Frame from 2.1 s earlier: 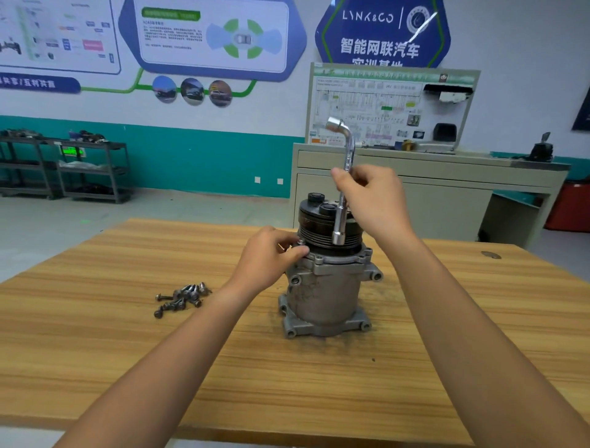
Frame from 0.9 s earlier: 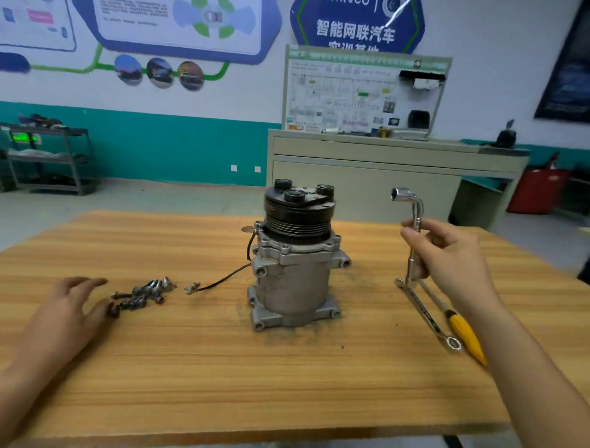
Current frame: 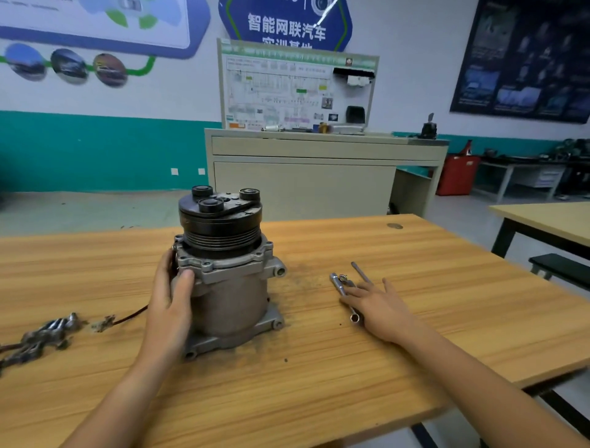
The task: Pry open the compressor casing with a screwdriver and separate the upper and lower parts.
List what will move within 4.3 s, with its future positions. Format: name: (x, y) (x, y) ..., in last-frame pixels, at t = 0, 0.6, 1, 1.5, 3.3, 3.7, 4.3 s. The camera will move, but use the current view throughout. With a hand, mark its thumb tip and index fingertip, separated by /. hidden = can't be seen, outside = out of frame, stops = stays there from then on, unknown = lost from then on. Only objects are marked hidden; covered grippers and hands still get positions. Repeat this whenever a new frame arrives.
yellow-handled screwdriver: (365, 278) (405, 297) (323, 358) (327, 325) hidden hidden hidden
left hand: (183, 267)/(171, 242) (211, 277)/(179, 256) (197, 286)/(175, 263) (209, 291)/(175, 261) unknown
right hand: (356, 307)/(337, 292) (408, 305)/(409, 325) (347, 405)/(349, 370) (358, 324)/(350, 329) unknown

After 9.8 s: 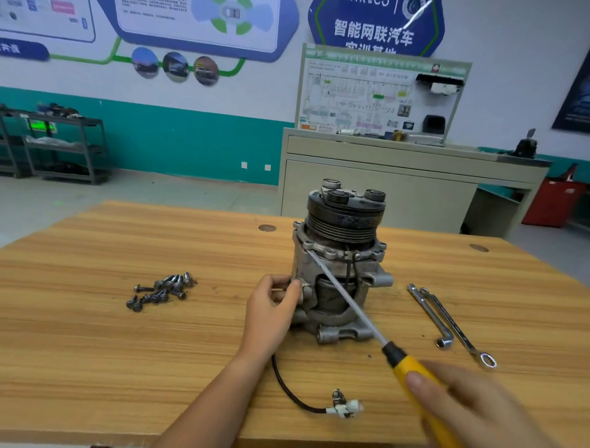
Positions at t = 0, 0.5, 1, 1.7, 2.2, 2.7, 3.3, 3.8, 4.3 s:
yellow-handled screwdriver: (392, 351) (393, 383) (525, 322) (507, 317) stops
compressor upper part with black pulley: (342, 220) (342, 219) (340, 220) (356, 222) (367, 221) (366, 218) (352, 195) (272, 225) (210, 321)
grey compressor lower housing: (335, 296) (333, 297) (336, 297) (359, 282) stops
left hand: (296, 278)/(295, 276) (294, 279)/(295, 278) (319, 299)/(293, 259) (346, 309)/(329, 266) (370, 241)/(366, 199) (368, 232)/(358, 200) (351, 184)/(351, 176) (260, 219)/(276, 200) (189, 327)/(217, 290)
right hand: (379, 386)/(381, 401) (196, 377)/(212, 378) (518, 323)/(528, 351) (446, 250)/(440, 246) (363, 240)/(377, 200) (372, 234)/(374, 199) (356, 179)/(353, 174) (269, 212)/(279, 194) (180, 323)/(219, 287)

